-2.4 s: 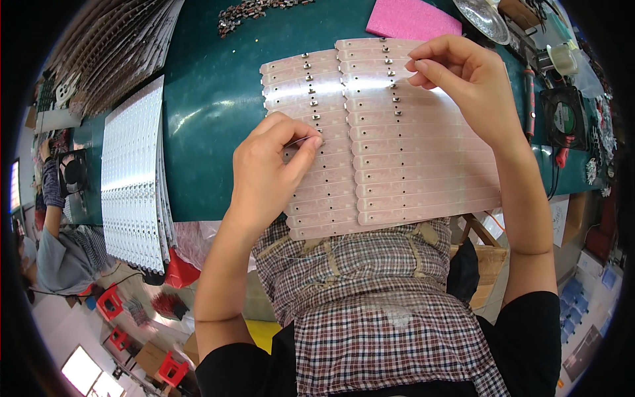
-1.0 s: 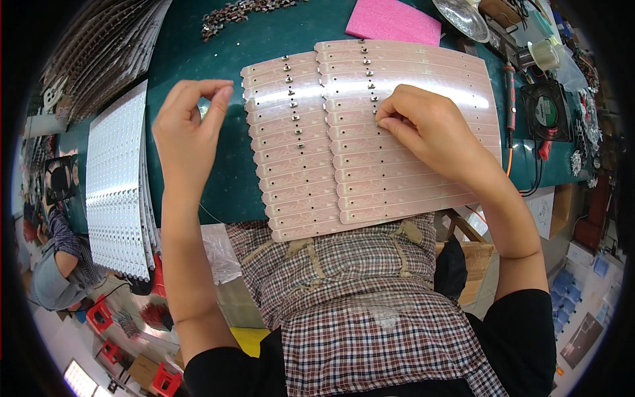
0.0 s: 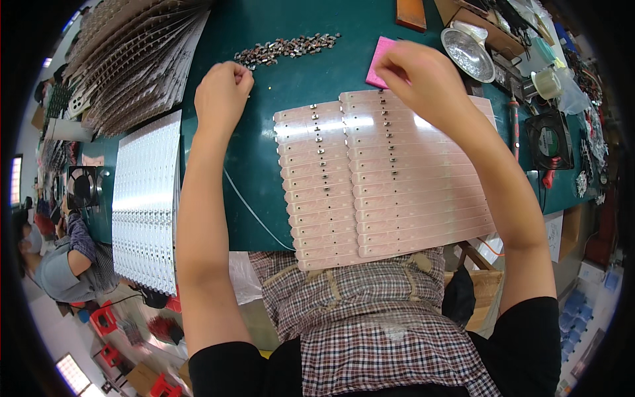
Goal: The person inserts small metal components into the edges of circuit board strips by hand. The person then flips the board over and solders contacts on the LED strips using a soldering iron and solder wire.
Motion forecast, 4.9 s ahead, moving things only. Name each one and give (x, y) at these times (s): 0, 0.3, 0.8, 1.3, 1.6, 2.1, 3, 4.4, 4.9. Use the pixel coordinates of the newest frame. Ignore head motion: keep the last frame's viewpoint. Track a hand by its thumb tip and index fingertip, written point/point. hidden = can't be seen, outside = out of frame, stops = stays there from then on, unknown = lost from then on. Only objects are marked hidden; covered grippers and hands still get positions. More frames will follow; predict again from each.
thin solder wire: (252, 212) (256, 234) hidden hidden hidden hidden (258, 213) hidden hidden
small metal component: hidden (330, 44) (358, 60) (405, 93) (419, 129) (395, 176) (394, 185) stops
small metal component: hidden hidden hidden hidden hidden hidden hidden (370, 60) (412, 136)
left hand: (248, 74)/(242, 75) (286, 147)/(282, 145) (320, 198)/(316, 193) (319, 194)/(314, 188) (322, 197)/(318, 190) (314, 191)/(313, 185) (268, 72)/(264, 66) (298, 168)/(291, 164) (322, 205)/(318, 199)
right hand: (384, 74)/(387, 72) (337, 43)/(342, 40) (358, 44)/(362, 43) (415, 86)/(405, 77) (427, 127)/(419, 118) (401, 176)/(403, 172) (403, 186)/(407, 183) (380, 68)/(379, 69) (421, 139)/(413, 131)

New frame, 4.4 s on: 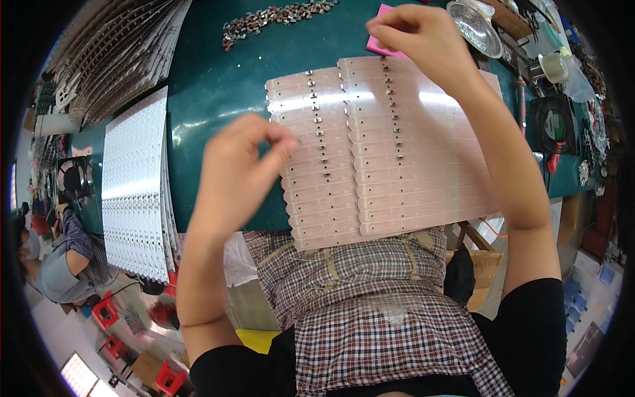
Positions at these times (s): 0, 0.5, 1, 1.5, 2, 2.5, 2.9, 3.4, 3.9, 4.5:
small metal component: (368, 28) (414, 108) (410, 133) (409, 148) (407, 153) (407, 151) hidden hidden hidden hidden
left hand: (291, 141)/(283, 137) (317, 180)/(313, 173) (315, 177)/(310, 172) (313, 176)/(309, 171) (318, 177)/(313, 174) (313, 172)/(305, 169) (311, 176)/(307, 177) (327, 186)/(323, 185) (331, 200)/(325, 200) (330, 202)/(326, 206)
right hand: (380, 36)/(378, 38) (424, 110)/(415, 103) (418, 139)/(410, 129) (417, 152)/(410, 146) (414, 156)/(409, 150) (413, 155)/(409, 148) (412, 159)/(408, 152) (354, 191)/(353, 183) (347, 209)/(352, 200) (355, 214)/(359, 208)

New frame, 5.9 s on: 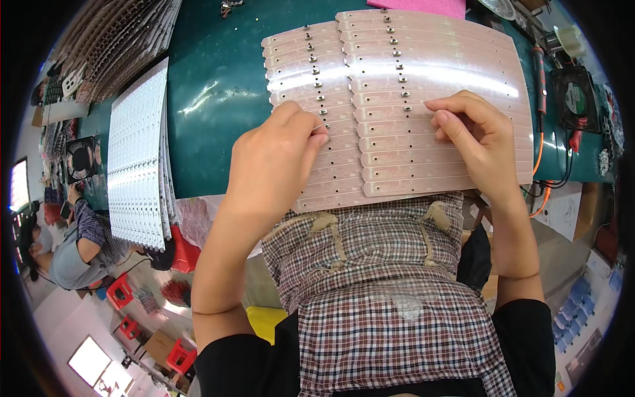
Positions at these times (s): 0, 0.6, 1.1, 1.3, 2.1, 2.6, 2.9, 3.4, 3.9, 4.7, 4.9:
thin solder wire: hidden hidden (262, 165) (258, 169) (247, 169) (242, 162) (243, 163) (249, 154) (252, 143) hidden hidden
left hand: (317, 137)/(312, 131) (320, 139)/(316, 135) (327, 155)/(327, 150) (325, 151)/(321, 144) (230, 32)/(230, 29) (225, 18)/(219, 20) (226, 21)/(223, 20) (214, 22)/(212, 20) (233, 10)/(229, 9) (322, 153)/(315, 146) (328, 154)/(323, 148)
right hand: (441, 114)/(430, 106) (444, 110)/(436, 100) (442, 117)/(443, 114) (435, 120)/(440, 119) (428, 128)/(430, 122) (426, 121)/(428, 118) (425, 121)/(426, 116) (419, 128)/(425, 123) (431, 117)/(438, 114) outside outside

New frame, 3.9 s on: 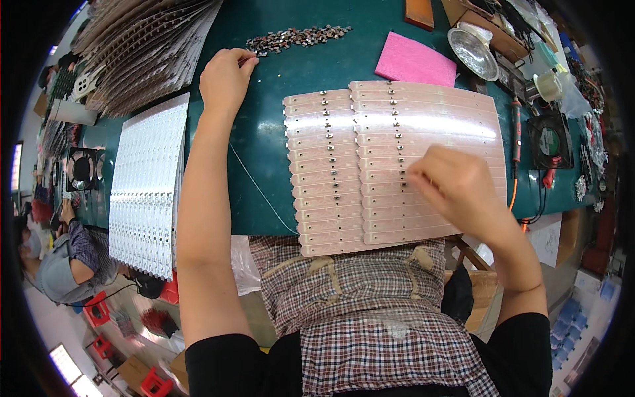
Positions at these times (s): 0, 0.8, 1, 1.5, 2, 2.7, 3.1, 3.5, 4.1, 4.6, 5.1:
thin solder wire: (258, 190) hidden hidden hidden hidden hidden (263, 230) (272, 189) (266, 204) (232, 223) (244, 220)
small metal component: hidden hidden hidden (398, 91) (431, 148) (403, 192) (401, 194) (406, 200) stops
left hand: (253, 60)/(249, 58) (328, 206)/(322, 199) (332, 207)/(328, 201) (331, 202)/(329, 198) (331, 206)/(329, 202) (318, 198)/(316, 192) (282, 93)/(280, 89) (298, 51)/(296, 47) (294, 69)/(288, 61) (320, 208)/(318, 202) (330, 215)/(329, 211)
right hand: (417, 178)/(423, 175) (360, 35)/(362, 35) (363, 42)/(366, 40) (410, 94)/(402, 84) (435, 147)/(430, 137) (408, 189)/(411, 186) (413, 204)/(415, 197) (425, 143)/(432, 140) (349, 39)/(352, 37) (364, 42)/(359, 38) (382, 62)/(380, 59)

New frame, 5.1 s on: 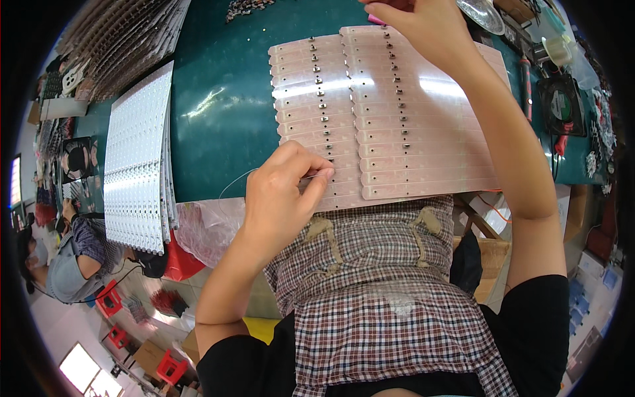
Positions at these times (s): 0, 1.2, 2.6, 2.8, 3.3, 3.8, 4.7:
thin solder wire: (231, 184) hidden (254, 173) (255, 179) (203, 190) (217, 195) hidden
small metal component: hidden hidden hidden (241, 66) (302, 172) (308, 175) (333, 177)
left hand: (325, 173)/(324, 168) (289, 159)/(287, 149) (228, 46)/(230, 47) (240, 70)/(240, 66) (294, 174)/(290, 167) (298, 173)/(297, 169) (327, 175)/(322, 173)
right hand: (373, 7)/(372, 5) (413, 149)/(412, 144) outside outside (424, 171)/(426, 166) (417, 162)/(420, 159) (418, 168)/(422, 164)

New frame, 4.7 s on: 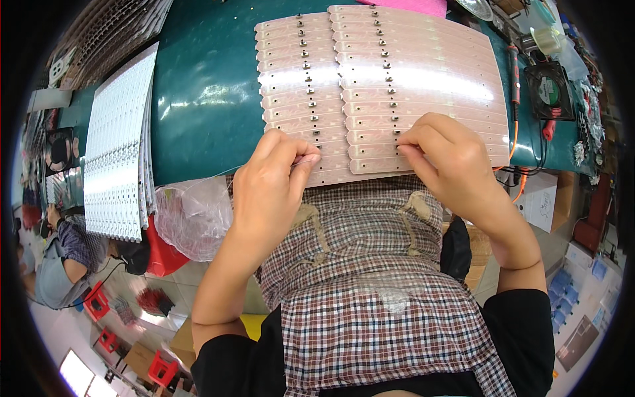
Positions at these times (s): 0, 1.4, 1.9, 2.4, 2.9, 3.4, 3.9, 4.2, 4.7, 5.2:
thin solder wire: hidden hidden (246, 144) (229, 150) (254, 166) (251, 166) (248, 166) (247, 166) (241, 168) hidden
small metal component: hidden hidden hidden hidden (257, 121) (317, 169) (317, 167) hidden hidden hidden
small metal component: hidden outside (390, 17) (401, 162) (395, 160) stops
left hand: (312, 158)/(307, 155) (290, 143)/(285, 135) (232, 6)/(222, 8) (214, 11)/(205, 14) (246, 119)/(242, 120) (311, 172)/(309, 167) (311, 170)/(307, 167) (313, 172)/(311, 169) (310, 176)/(307, 168) (272, 185)/(280, 161)
right hand: (409, 149)/(413, 144) outside (402, 21)/(398, 22) (409, 167)/(411, 162) (403, 164)/(402, 157) (408, 171)/(403, 161) (413, 163)/(415, 158) (431, 156)/(431, 149) (493, 134)/(499, 129) (494, 140)/(500, 150)

